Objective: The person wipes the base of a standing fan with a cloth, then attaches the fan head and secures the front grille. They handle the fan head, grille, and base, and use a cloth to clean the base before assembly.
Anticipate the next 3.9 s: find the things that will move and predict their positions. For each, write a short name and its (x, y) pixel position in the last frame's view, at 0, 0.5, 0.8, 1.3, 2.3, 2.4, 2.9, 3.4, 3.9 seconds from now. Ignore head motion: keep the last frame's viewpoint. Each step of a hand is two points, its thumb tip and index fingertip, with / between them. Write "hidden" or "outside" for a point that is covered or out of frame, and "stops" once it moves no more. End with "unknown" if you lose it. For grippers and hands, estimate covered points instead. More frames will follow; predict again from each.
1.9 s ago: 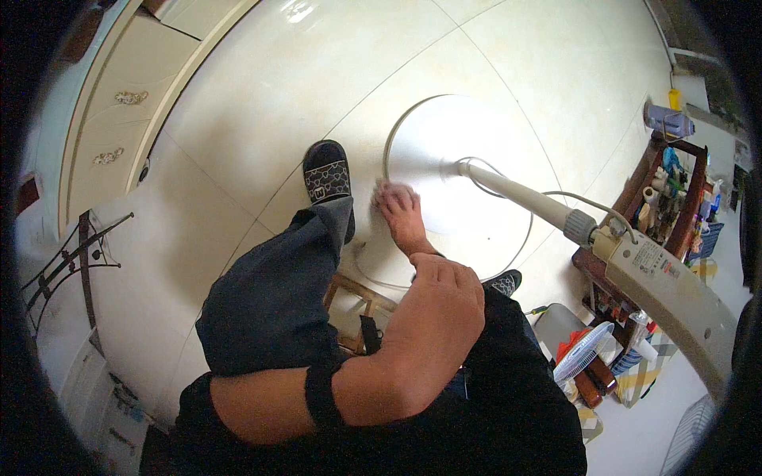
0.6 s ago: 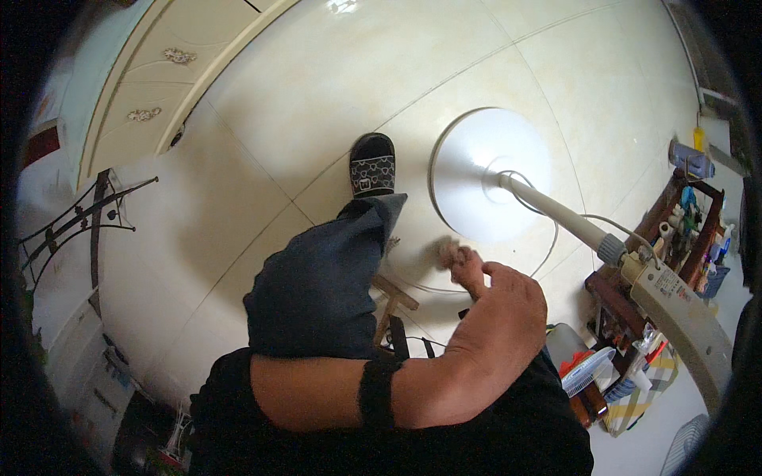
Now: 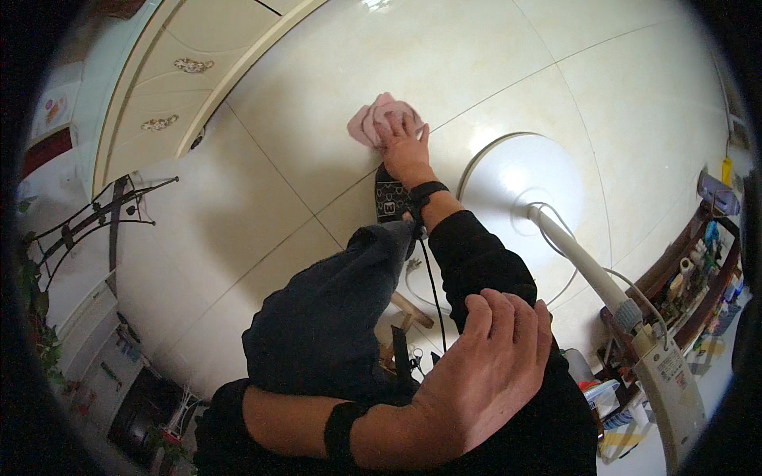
pink cloth: (381, 120) (438, 206) (455, 301) (508, 189) hidden hidden (531, 338) (578, 368) (573, 374)
left hand: (512, 340)/(529, 301) (504, 359)/(526, 328) (508, 371)/(520, 350) (520, 380)/(529, 367) (507, 364)/(518, 338) (518, 359)/(532, 327) (568, 336)/(579, 309) (457, 442)/(481, 436) (524, 430)/(563, 422)
right hand: (386, 143)/(380, 120) (436, 237)/(436, 215) (463, 303)/(465, 290) (532, 208)/(537, 189) (453, 291)/(459, 281) (463, 311)/(476, 305) (535, 365)/(549, 353) (581, 388)/(595, 379) (607, 385)/(618, 386)

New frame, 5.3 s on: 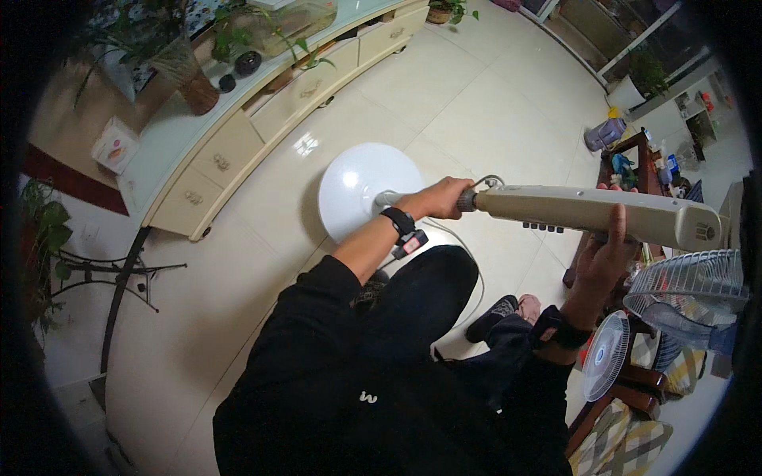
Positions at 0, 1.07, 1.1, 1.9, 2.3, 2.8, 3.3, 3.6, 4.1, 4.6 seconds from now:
white standing fan: (560, 208) (460, 322) (459, 321) (469, 330) (467, 320) (479, 318) (483, 312) (488, 298) (500, 282) (526, 297)
left hand: (457, 213)/(469, 195) (307, 307)/(321, 292) (305, 309)/(319, 294) (349, 334)/(380, 276) (430, 347)/(464, 315) (435, 347)/(462, 316) (425, 343)/(453, 309) (426, 325)/(459, 295) (427, 309)/(458, 279) (438, 308)/(471, 273)
right hand: (611, 207)/(628, 193) (449, 337)/(467, 318) (448, 333)/(465, 317) (434, 325)/(432, 319) (444, 329)/(463, 317) (477, 327)/(477, 309) (458, 336)/(463, 317) (458, 334)/(473, 315) (531, 417)/(524, 409) (601, 381)/(588, 369)

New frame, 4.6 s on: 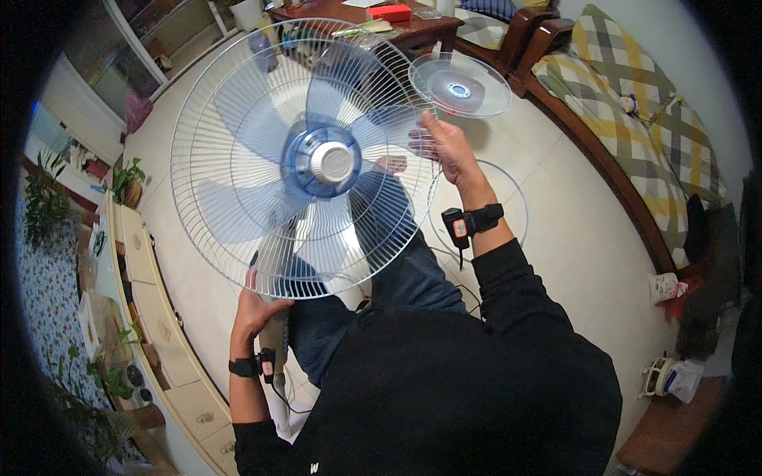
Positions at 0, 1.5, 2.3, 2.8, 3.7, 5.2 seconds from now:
white standing fan: (292, 214) (274, 272) (296, 213) (293, 213) (259, 274) (278, 225)
round front fan grille with logo: (460, 87) (463, 94) (581, 23) (524, 6) (331, 154) (329, 169)
left hand: (290, 302)/(269, 263) (282, 324)/(246, 299) (287, 278)/(268, 248) (266, 278)/(252, 252) (128, 241)/(158, 212) (212, 230)/(180, 214)
right hand: (425, 113)/(414, 128) (475, 117)/(475, 120) (596, 112)/(588, 107) (608, 104)/(588, 97) (551, 195)/(564, 164) (443, 157)/(419, 160)

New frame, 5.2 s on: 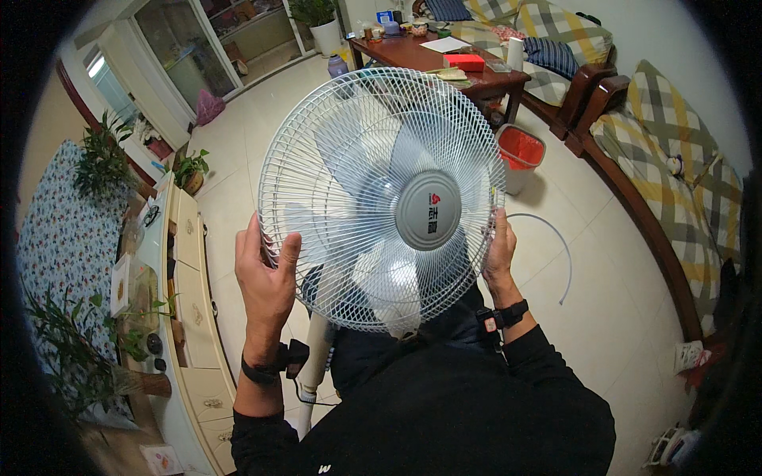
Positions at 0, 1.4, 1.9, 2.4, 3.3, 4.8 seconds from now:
white standing fan: (351, 244) (352, 244) (358, 247) (361, 248) (324, 262) (355, 244)
round front fan grille with logo: (405, 205) (400, 205) (400, 212) (401, 211) (356, 232) (393, 211)
pale blue plastic retaining ring: (526, 259) (526, 259) (526, 259) (526, 259) (525, 264) (572, 152)
left hand: (297, 234)/(265, 213) (290, 235)/(264, 204) (286, 236)/(259, 206) (306, 244)/(263, 205) (236, 270)/(208, 247) (295, 247)/(255, 210)
right hand: (503, 210)/(481, 209) (497, 212)/(482, 205) (500, 213)/(483, 208) (500, 212)/(483, 208) (488, 289)/(490, 283) (633, 144)/(633, 141)

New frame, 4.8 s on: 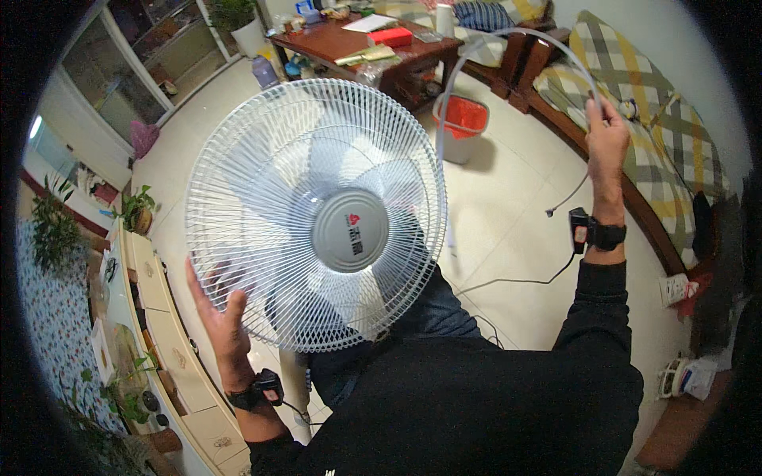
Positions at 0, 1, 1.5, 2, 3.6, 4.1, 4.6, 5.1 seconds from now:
white standing fan: (304, 262) (288, 273) (284, 277) (288, 272) (305, 265) (301, 270) (295, 280) (297, 292)
pale blue plastic retaining ring: (520, 113) (278, 16) (294, 7) (431, 66) hidden hidden hidden (414, 254)
left hand: (239, 289)/(193, 255) (255, 285)/(203, 249) (254, 283)/(203, 249) (255, 282)/(204, 249) (235, 276)/(209, 248) (238, 276)/(208, 247) (244, 273)/(210, 243) (247, 277)/(207, 245)

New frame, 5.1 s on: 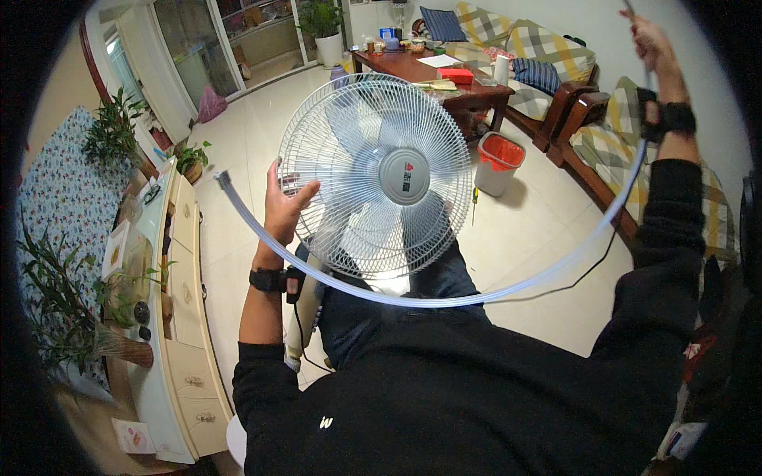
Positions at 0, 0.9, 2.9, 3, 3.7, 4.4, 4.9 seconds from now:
pale blue plastic retaining ring: (441, 226) (373, 203) (368, 172) (368, 173) (361, 183) (358, 183) (355, 182)
left hand: (316, 182)/(288, 159) (275, 214)/(275, 198) (287, 223)/(279, 214) (287, 223)/(279, 214) (279, 211)/(275, 199) (278, 227)/(269, 207) (267, 227)/(265, 212)
right hand: (627, 27)/(620, 28) (490, 151)/(480, 158) (481, 144)/(467, 149) (481, 144)/(467, 150) (475, 140)/(467, 151) (472, 144)/(461, 146) (474, 149)/(466, 149)

